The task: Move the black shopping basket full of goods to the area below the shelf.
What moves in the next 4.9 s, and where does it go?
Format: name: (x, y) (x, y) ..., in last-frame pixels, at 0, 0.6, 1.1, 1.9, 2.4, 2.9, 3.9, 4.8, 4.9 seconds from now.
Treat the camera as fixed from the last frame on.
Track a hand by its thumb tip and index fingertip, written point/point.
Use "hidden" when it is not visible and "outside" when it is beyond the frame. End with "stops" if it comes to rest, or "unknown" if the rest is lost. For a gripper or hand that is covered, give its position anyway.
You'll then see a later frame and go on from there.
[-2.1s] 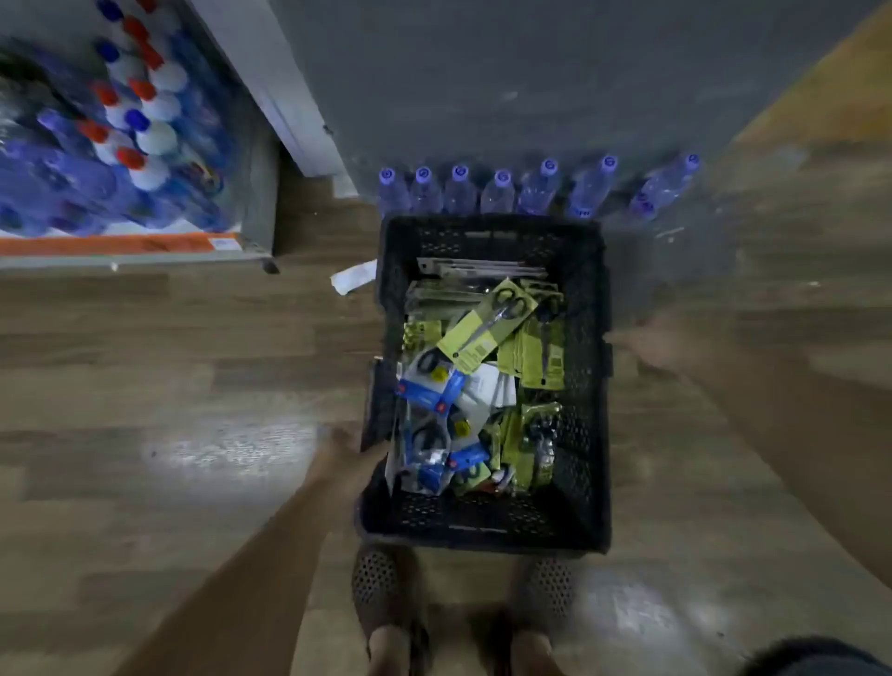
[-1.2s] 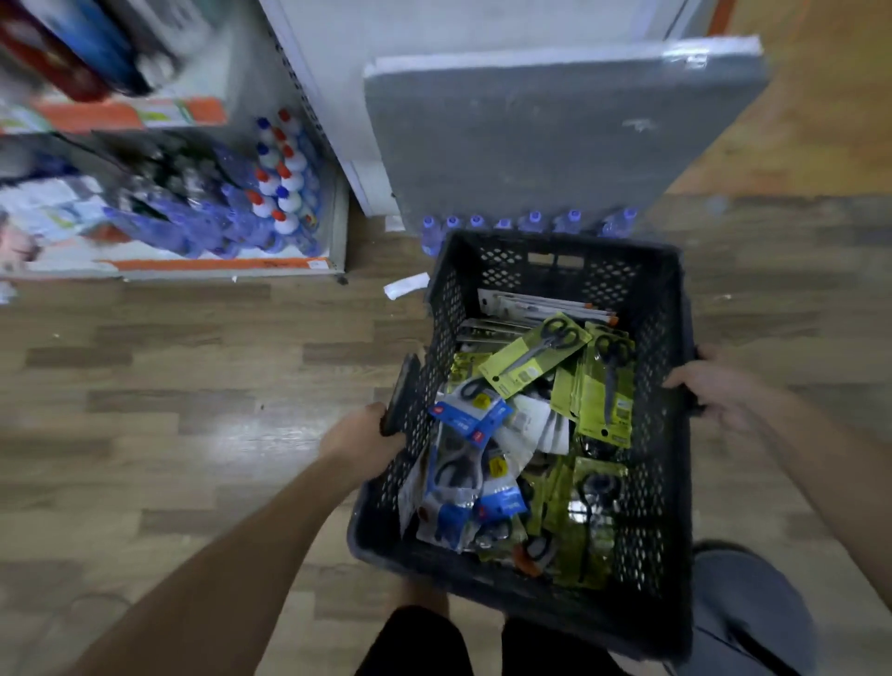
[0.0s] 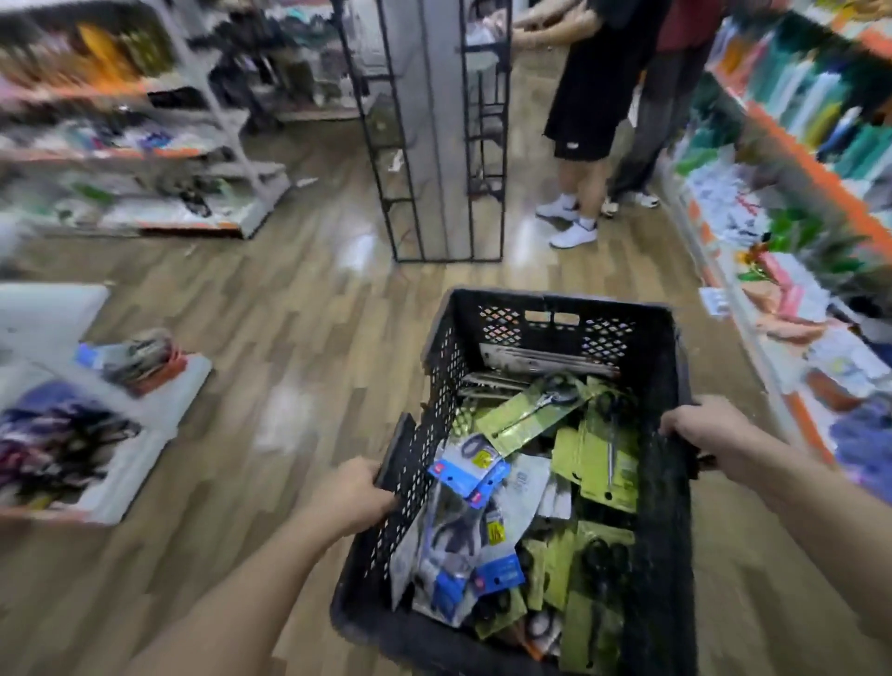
black plastic shopping basket: (530, 481) (298, 379) (255, 268) (215, 169) (225, 127) (242, 106) (288, 72) (336, 119) (344, 131)
left hand: (394, 503)/(390, 501) (180, 458)/(171, 471) (175, 328)/(177, 324) (145, 195)/(146, 202) (168, 153)/(169, 153) (196, 122)/(196, 122) (249, 75)/(250, 76) (308, 118)/(308, 119) (315, 131)/(314, 130)
right hand: (667, 438)/(668, 432) (375, 302)/(375, 297) (307, 207)/(308, 208) (260, 135)/(266, 138) (259, 92)/(261, 92) (275, 79)/(278, 79) (317, 50)/(321, 52) (365, 106)/(367, 109) (371, 118)/(375, 121)

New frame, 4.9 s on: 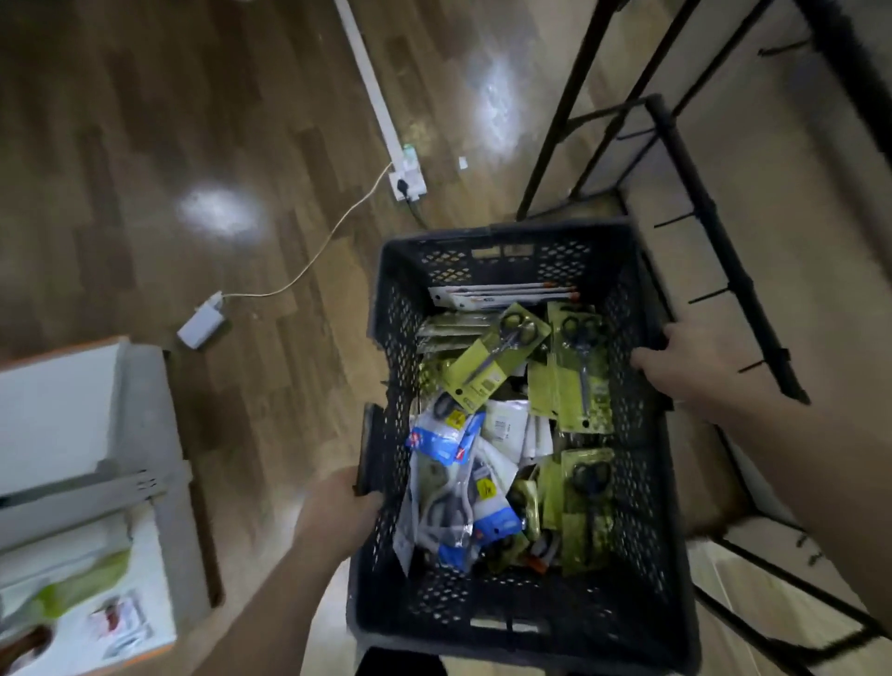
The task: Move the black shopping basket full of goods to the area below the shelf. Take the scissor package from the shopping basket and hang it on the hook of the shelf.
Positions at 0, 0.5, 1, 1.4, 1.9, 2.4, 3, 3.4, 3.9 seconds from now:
black plastic shopping basket: (519, 443) (528, 380) (523, 382) (528, 399) stops
left hand: (378, 498)/(378, 498) (473, 455)/(471, 453) (424, 480)/(428, 455) (268, 379)/(330, 339) (677, 188)/(640, 260) outside/(851, 281) (527, 252)/(504, 249) (513, 385)/(481, 360) (526, 373)/(606, 329)
right hand: (629, 351)/(640, 350) (595, 330)/(602, 320) (569, 397)/(586, 367) (455, 427)/(486, 366) (814, 190)/(686, 227) outside/(765, 233) (617, 447)/(676, 466) (575, 627)/(653, 613) (486, 620)/(585, 605)

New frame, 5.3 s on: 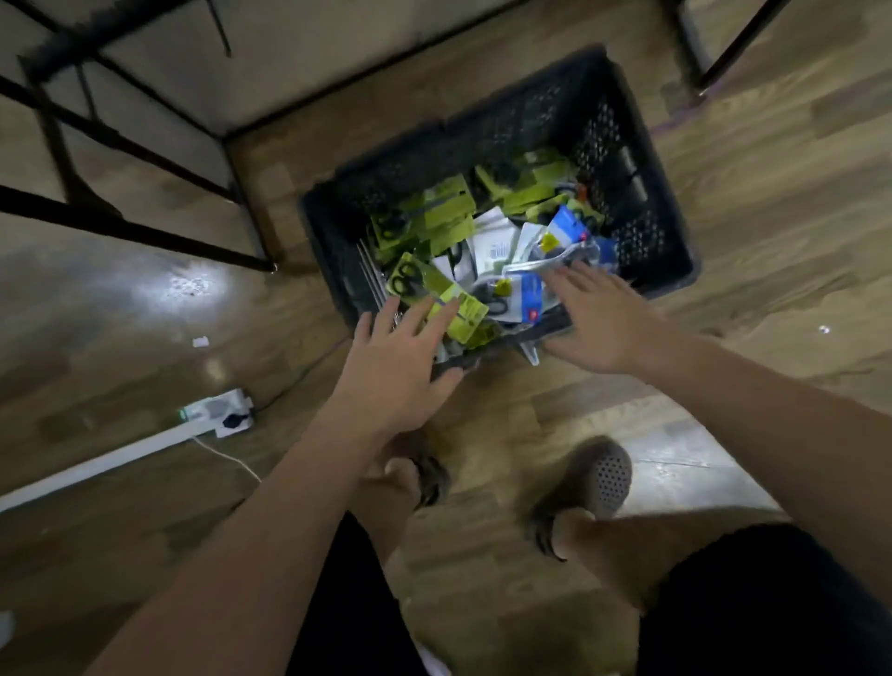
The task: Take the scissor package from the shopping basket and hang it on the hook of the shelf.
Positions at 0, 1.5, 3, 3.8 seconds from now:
blue-topped clear scissors package: (537, 272) (522, 277) (516, 293) (520, 257)
green card scissors package with white back: (435, 295) (458, 310) (436, 312) (468, 319)
left hand: (466, 365)/(456, 292) (463, 327)/(481, 290) (432, 348)/(425, 347) (490, 283)/(490, 257)
right hand: (537, 338)/(544, 265) (538, 248)/(548, 254) (525, 275)/(526, 275) (547, 243)/(554, 215)

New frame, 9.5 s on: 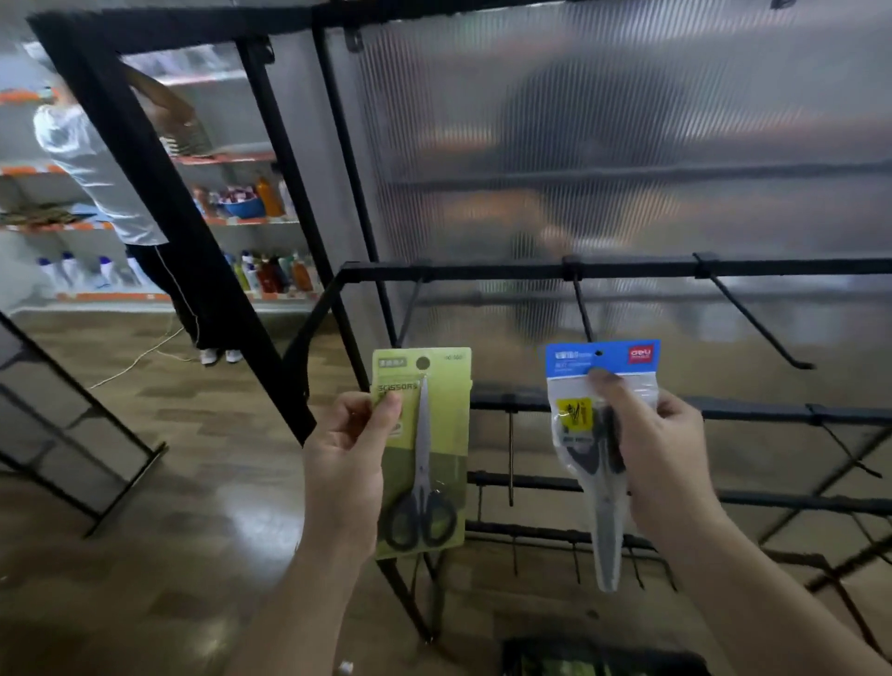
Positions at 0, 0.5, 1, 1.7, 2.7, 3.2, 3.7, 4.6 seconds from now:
green card scissors package: (421, 450) (389, 423) (391, 442) (421, 345) (422, 327) stops
blue-topped clear scissors package: (602, 429) (562, 418) (551, 430) (558, 426) (559, 432) (559, 364) (573, 332) (622, 369)
left hand: (397, 389)/(397, 407) (363, 372)/(375, 391) (366, 385)/(364, 408) (405, 304)/(395, 324) (422, 409)/(423, 385) (465, 403)/(467, 381) (523, 448)/(528, 432) outside/(683, 647)
right hand: (594, 376)/(590, 396) (597, 368)/(586, 401) (595, 366)/(581, 393) (599, 370)/(586, 395) (612, 370)/(597, 385) (587, 337)/(576, 338) (609, 295)/(606, 315) outside

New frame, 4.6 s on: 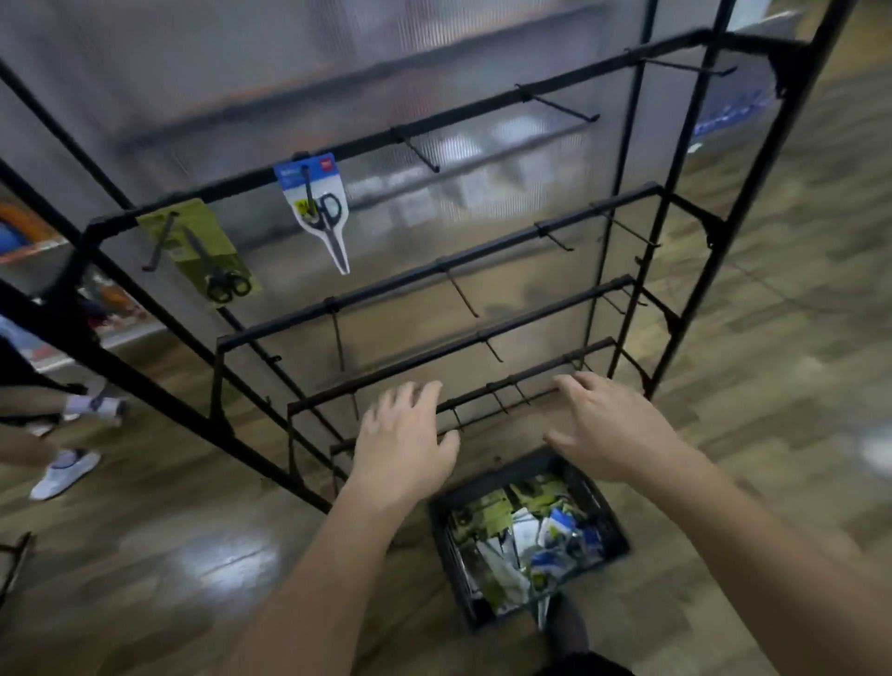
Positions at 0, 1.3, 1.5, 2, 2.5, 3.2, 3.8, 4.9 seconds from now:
blue-topped clear scissors package: hidden (548, 569) (548, 569) (548, 569) (540, 572) (506, 544) (512, 549) (479, 523)
blue-and-white header scissors package: hidden hidden hidden hidden hidden (529, 556) (548, 546) (502, 521)
left hand: (453, 419)/(437, 376) (513, 558)/(501, 534) (500, 566)/(491, 541) (498, 566)/(496, 540) (512, 584)/(509, 561) (490, 549)/(499, 545) (500, 554)/(504, 553) (478, 522)/(477, 515)
right hand: (541, 425)/(553, 375) (550, 538)/(545, 513) (535, 550)/(529, 529) (530, 563)/(532, 551) (535, 562)/(541, 558) (503, 530)/(501, 530) (541, 544)/(541, 530) (526, 526)/(524, 537)

